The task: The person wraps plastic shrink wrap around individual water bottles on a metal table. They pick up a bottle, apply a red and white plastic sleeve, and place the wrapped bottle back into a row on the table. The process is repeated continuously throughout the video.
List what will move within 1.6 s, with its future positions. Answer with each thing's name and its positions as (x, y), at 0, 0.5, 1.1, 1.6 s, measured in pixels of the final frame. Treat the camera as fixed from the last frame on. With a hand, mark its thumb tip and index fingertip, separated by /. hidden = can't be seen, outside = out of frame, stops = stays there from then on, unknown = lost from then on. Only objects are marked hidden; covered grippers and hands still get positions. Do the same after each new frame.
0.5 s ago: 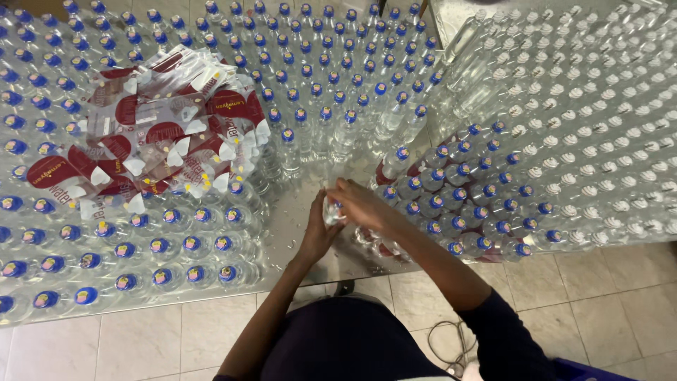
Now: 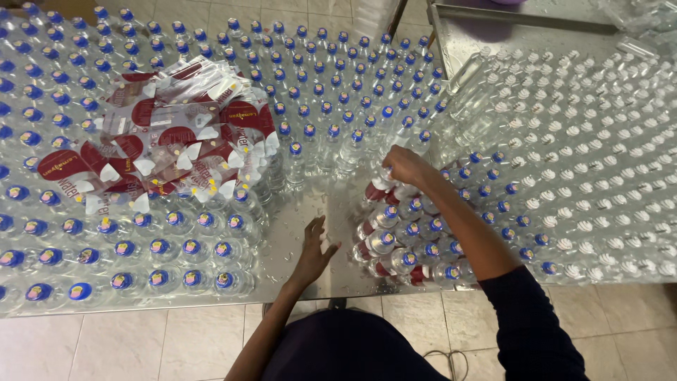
clear water bottle with blue cap: (415, 146) (394, 151) (347, 176) (311, 253)
red and white plastic sleeve: hidden hidden (160, 188) (155, 175)
left hand: (341, 242)/(324, 217) (311, 275)/(308, 255) (188, 225)/(189, 208) (145, 188)/(154, 182)
right hand: (389, 177)/(387, 170) (397, 154)/(405, 147) (358, 174)/(362, 168) (320, 245)/(319, 230)

